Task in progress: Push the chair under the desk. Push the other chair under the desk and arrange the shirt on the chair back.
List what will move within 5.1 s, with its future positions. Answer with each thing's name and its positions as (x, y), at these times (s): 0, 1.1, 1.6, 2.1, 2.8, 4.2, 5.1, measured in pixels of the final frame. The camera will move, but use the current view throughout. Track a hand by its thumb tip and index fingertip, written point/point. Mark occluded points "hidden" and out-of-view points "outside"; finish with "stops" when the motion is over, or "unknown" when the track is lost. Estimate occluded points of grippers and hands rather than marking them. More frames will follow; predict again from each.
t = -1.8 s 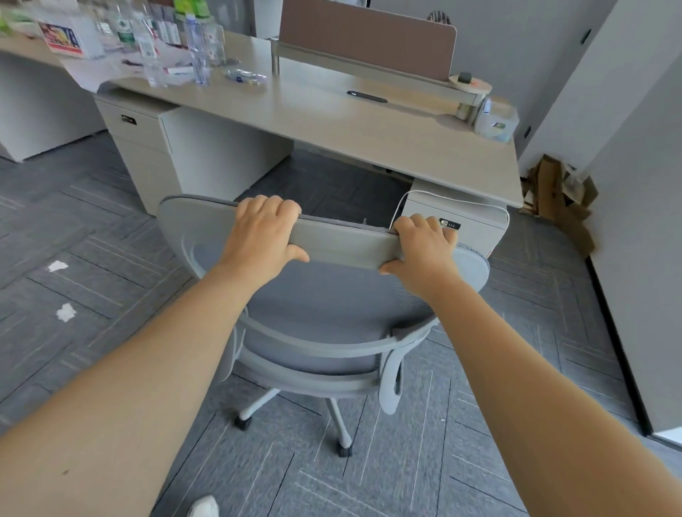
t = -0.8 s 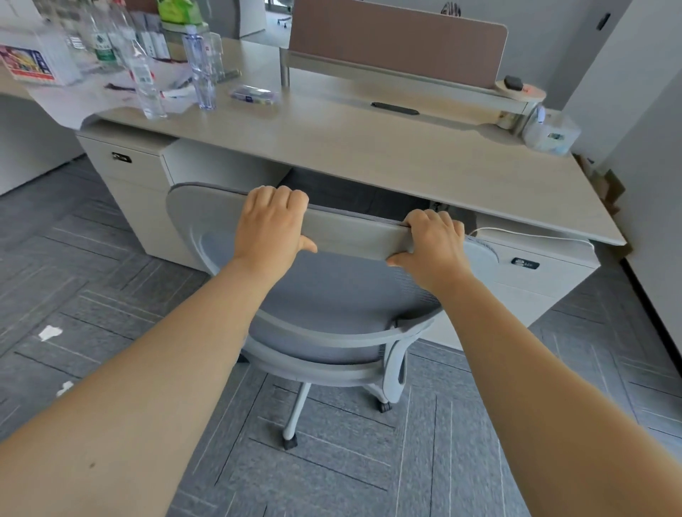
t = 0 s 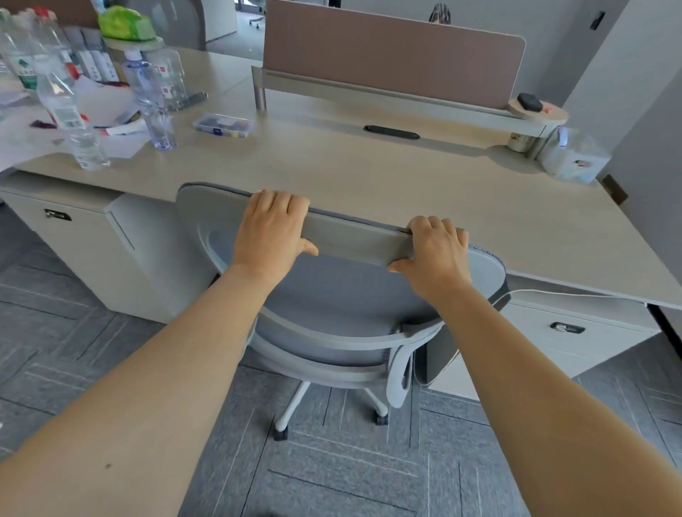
gray mesh office chair: (336, 293) (338, 225) (318, 238) stops
left hand: (307, 271)/(287, 226) (332, 210)/(321, 168) (445, 224)/(438, 217) outside outside outside (606, 73)/(597, 78)
right hand: (391, 257)/(409, 233) (400, 198)/(419, 174) (498, 231)/(500, 224) outside outside outside (622, 72)/(616, 73)

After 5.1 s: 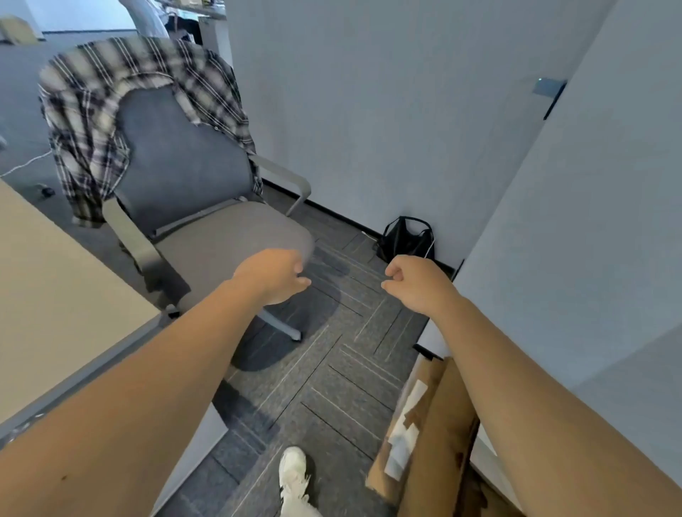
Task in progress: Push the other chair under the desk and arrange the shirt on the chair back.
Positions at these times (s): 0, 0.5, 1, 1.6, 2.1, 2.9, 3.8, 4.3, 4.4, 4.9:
gray office chair draped with a shirt: (197, 203) (197, 203) (197, 203) (213, 207) (231, 205) (275, 186) (299, 185) (268, 160) (267, 159) (288, 170)
black and white plaid shirt: (133, 69) (133, 69) (133, 69) (133, 69) (233, 133) (254, 160) (232, 169) (234, 153) (232, 152) (223, 147)
left hand: (304, 275)/(294, 277) (304, 155)/(299, 155) (301, 152)/(288, 154) (284, 170)/(263, 172) (298, 171)/(285, 176) (293, 77)/(276, 81) (261, 66)/(254, 63) (265, 75)/(264, 69) (261, 70)/(256, 65) (246, 63)/(239, 56)
right hand: (384, 280)/(384, 273) (357, 154)/(358, 154) (330, 136)/(328, 138) (295, 148)/(291, 150) (303, 136)/(299, 140) (289, 79)/(278, 75) (241, 69)/(224, 57) (250, 66)/(231, 53) (249, 63)/(229, 51) (234, 58)/(215, 46)

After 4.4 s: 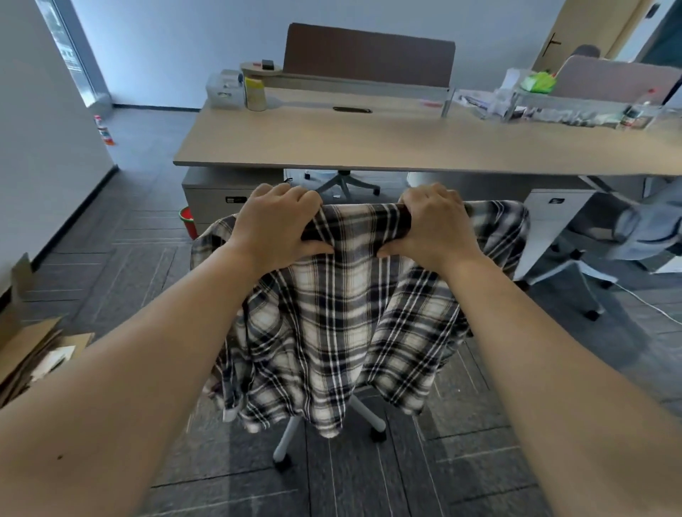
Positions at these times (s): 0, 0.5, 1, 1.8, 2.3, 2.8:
gray office chair draped with a shirt: (357, 405) (312, 432) (321, 396) (403, 291) (398, 256) (393, 238)
black and white plaid shirt: (346, 304) (377, 308) (393, 289) (407, 223) (393, 191) (388, 174)
left hand: (329, 255)/(301, 214) (379, 245)/(352, 202) (401, 209)/(377, 168) (433, 150)/(409, 129) (411, 126)/(392, 106) (399, 119)/(382, 97)
right hand: (371, 246)/(399, 208) (437, 249)/(467, 215) (450, 225)/(478, 198) (469, 155)/(483, 135) (445, 127)/(455, 113) (433, 118)/(440, 103)

